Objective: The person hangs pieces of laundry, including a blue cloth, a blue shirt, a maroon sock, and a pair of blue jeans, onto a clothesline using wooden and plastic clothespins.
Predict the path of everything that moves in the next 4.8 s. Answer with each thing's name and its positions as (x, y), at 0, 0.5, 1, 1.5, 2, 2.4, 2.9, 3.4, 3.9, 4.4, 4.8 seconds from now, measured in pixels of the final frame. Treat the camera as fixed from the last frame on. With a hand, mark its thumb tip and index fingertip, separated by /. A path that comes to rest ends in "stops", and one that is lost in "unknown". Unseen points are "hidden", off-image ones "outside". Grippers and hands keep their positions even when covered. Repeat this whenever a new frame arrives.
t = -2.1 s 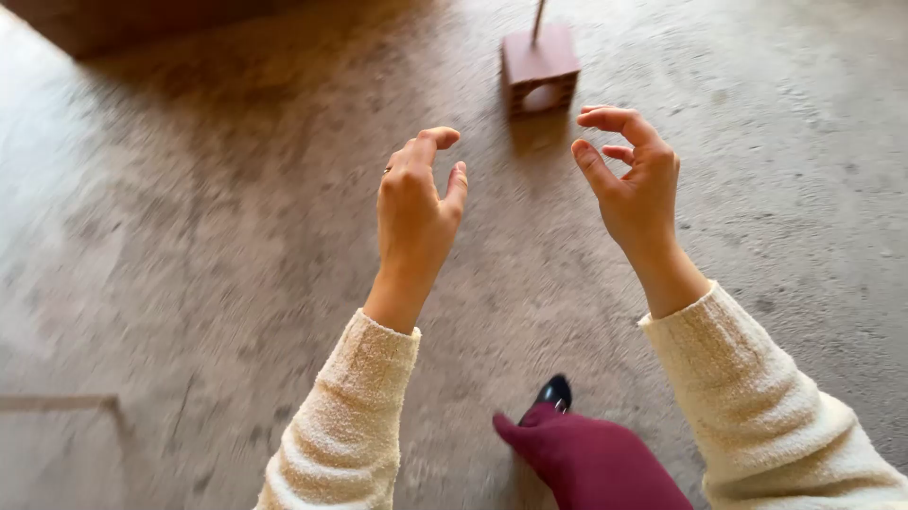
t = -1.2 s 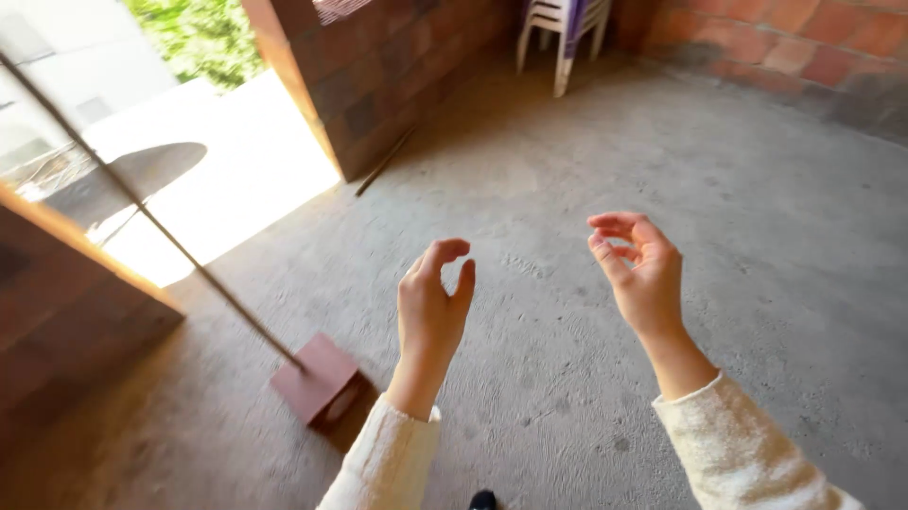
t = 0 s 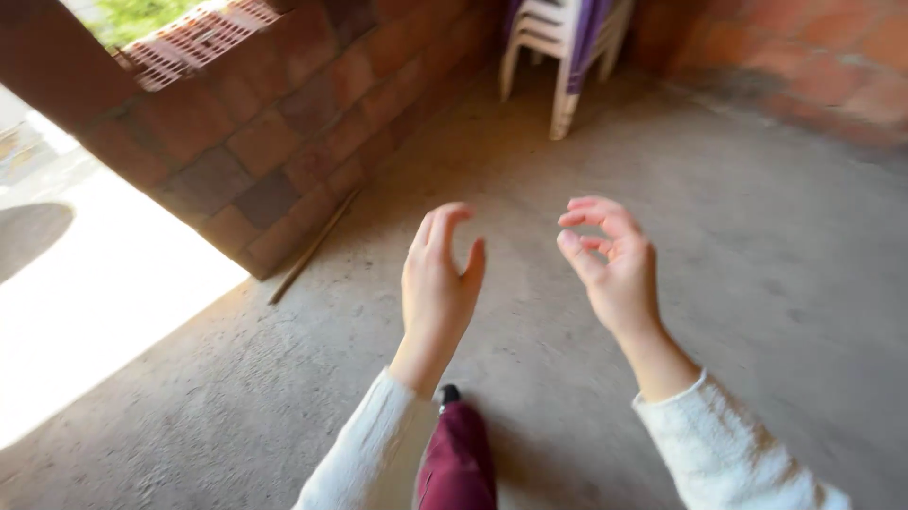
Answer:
left hand: (476, 244)/(469, 215) (347, 43)/(339, 20) outside outside outside (305, 8)/(309, 13) outside outside outside outside outside
right hand: (563, 232)/(565, 224) (414, 22)/(415, 10) outside outside outside outside outside outside outside outside outside

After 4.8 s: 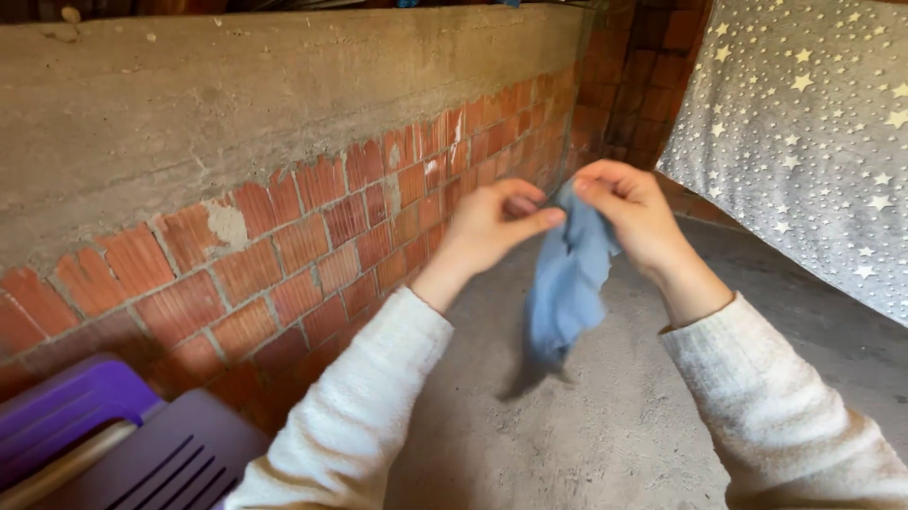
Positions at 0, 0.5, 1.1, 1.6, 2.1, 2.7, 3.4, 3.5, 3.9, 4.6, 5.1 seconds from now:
light blue cloth: (567, 283) (549, 255) (459, 243) (408, 207) (365, 154) (311, 84) (297, 53) (288, 48) (266, 57) outside outside
left hand: (561, 217)/(542, 202) (499, 234)/(501, 219) (379, 140)/(379, 133) (295, 122)/(291, 125) (350, 56)/(347, 53) outside outside outside outside outside outside
right hand: (573, 181)/(569, 184) (596, 124)/(588, 124) (558, 141)/(559, 117) (510, 68)/(512, 69) (388, 17)/(389, 5) outside outside unknown

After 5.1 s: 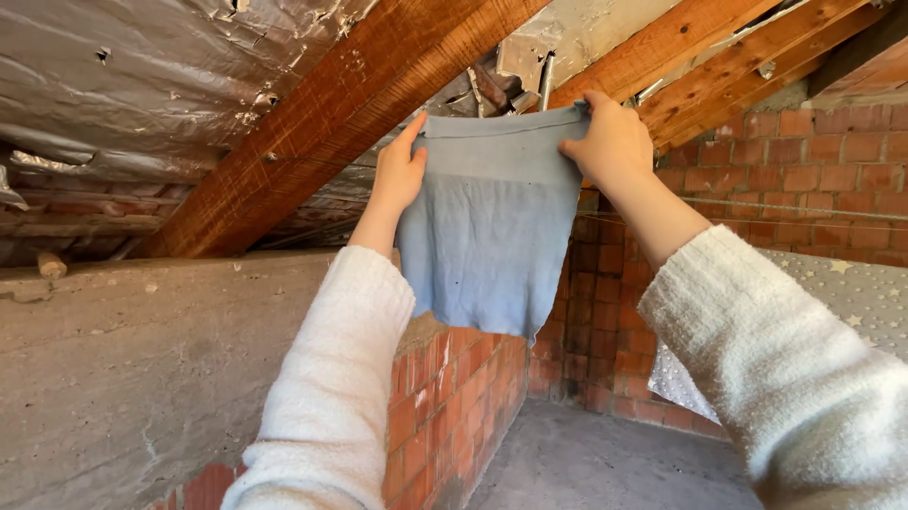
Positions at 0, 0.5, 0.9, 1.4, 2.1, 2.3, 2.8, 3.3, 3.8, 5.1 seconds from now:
light blue cloth: (490, 220) (479, 259) (472, 248) (464, 258) (463, 251) (468, 252) (458, 262) (439, 240) stops
teal plastic clothespin: hidden hidden hidden (493, 157) (479, 150) (460, 163) (453, 179) (452, 158) stops
left hand: (421, 150)/(424, 111) (440, 151)/(437, 173) (385, 167)/(386, 180) (378, 174)/(379, 173) (390, 142)/(390, 157) (393, 157)/(396, 174) (397, 169)/(397, 184) (393, 195)/(386, 177) (205, 460)/(216, 448) unknown
right hand: (566, 147)/(586, 91) (527, 174)/(538, 174) (536, 128)/(526, 126) (479, 134)/(477, 115) (476, 123)/(481, 125) (447, 138)/(455, 141) (437, 178)/(446, 164) (448, 220)/(439, 180) (358, 495)/(359, 456) unknown

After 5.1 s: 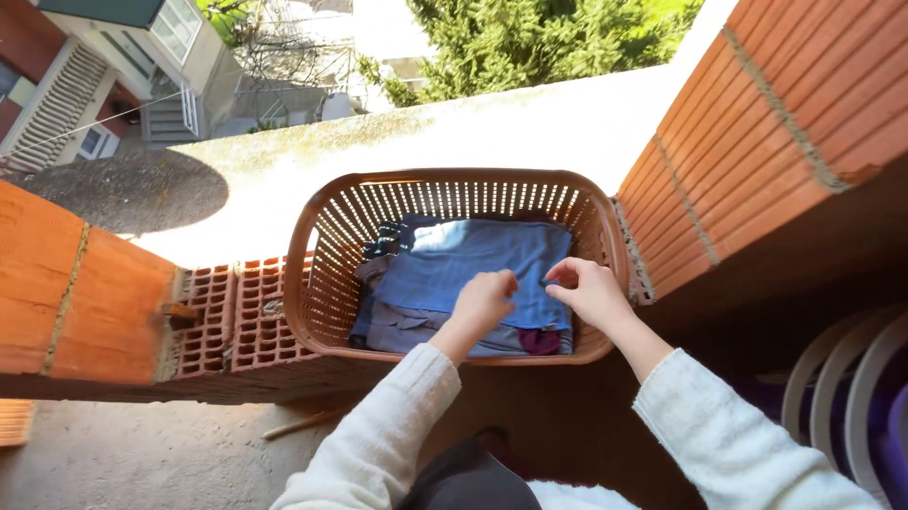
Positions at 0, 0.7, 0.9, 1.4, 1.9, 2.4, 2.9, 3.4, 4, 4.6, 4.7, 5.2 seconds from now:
blue striped cloth: (461, 272) (468, 262) (465, 262) (826, 267) outside hidden hidden hidden hidden hidden hidden hidden
left hand: (512, 306)/(513, 294) (515, 283)/(512, 282) (554, 247)/(557, 244) outside outside unknown
right hand: (548, 293)/(549, 279) (550, 306)/(554, 275) (548, 279)/(562, 242) outside unknown

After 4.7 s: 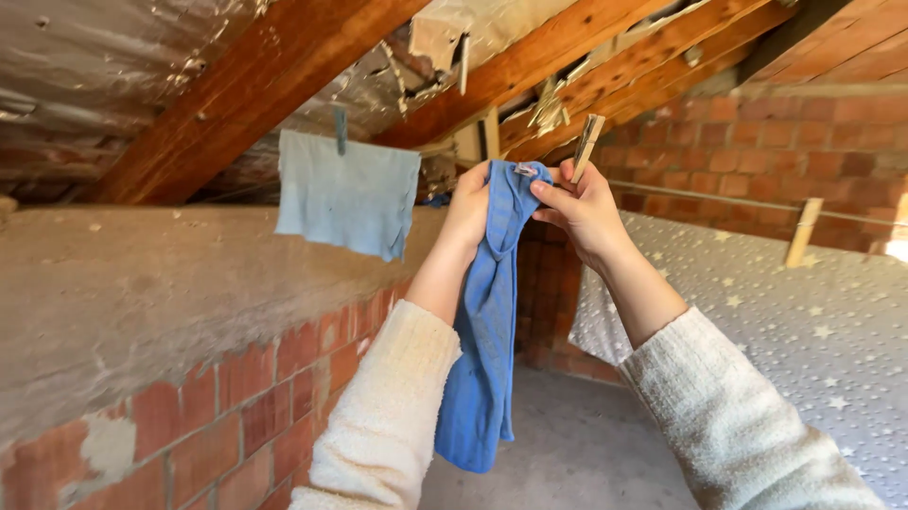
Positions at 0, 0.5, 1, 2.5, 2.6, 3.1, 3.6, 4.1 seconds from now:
blue striped cloth: (487, 312) (575, 273) (597, 266) (561, 283) (561, 283) (546, 278) (540, 283) (538, 286)
wooden clothespin: (585, 149) (725, 85) (782, 92) (708, 173) (714, 158) (591, 179) (561, 195) (562, 215)
left hand: (515, 167)/(527, 177) (497, 125)/(495, 121) (481, 127)/(481, 125) (491, 177)/(490, 176) (494, 182)/(489, 187) (461, 197)/(462, 192) stops
right hand: (530, 181)/(558, 176) (680, 116)/(683, 120) (739, 134)/(769, 132) (686, 196)/(709, 203) (712, 165)/(701, 189) (601, 173)/(607, 170) (562, 181)/(569, 180) (550, 215)/(561, 191)

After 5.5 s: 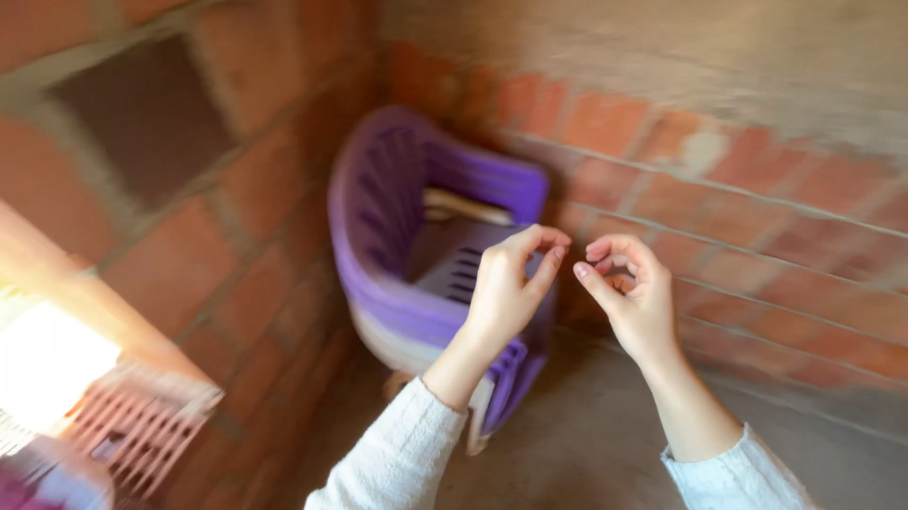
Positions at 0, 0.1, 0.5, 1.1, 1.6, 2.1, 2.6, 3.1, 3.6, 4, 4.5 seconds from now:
maroon sock: (17, 490) (17, 490) (17, 490) (114, 486) (64, 500) (134, 441) (472, 439) outside outside outside outside
left hand: (562, 252)/(571, 245) (482, 281)/(490, 271) (110, 477)/(114, 461) outside outside (97, 414)/(114, 411) (462, 393)/(445, 415) outside outside outside outside
right hand: (577, 267)/(591, 250) (500, 290)/(511, 273) (177, 426)/(180, 411) outside outside (139, 440)/(151, 413) (488, 405)/(511, 368) outside outside outside outside

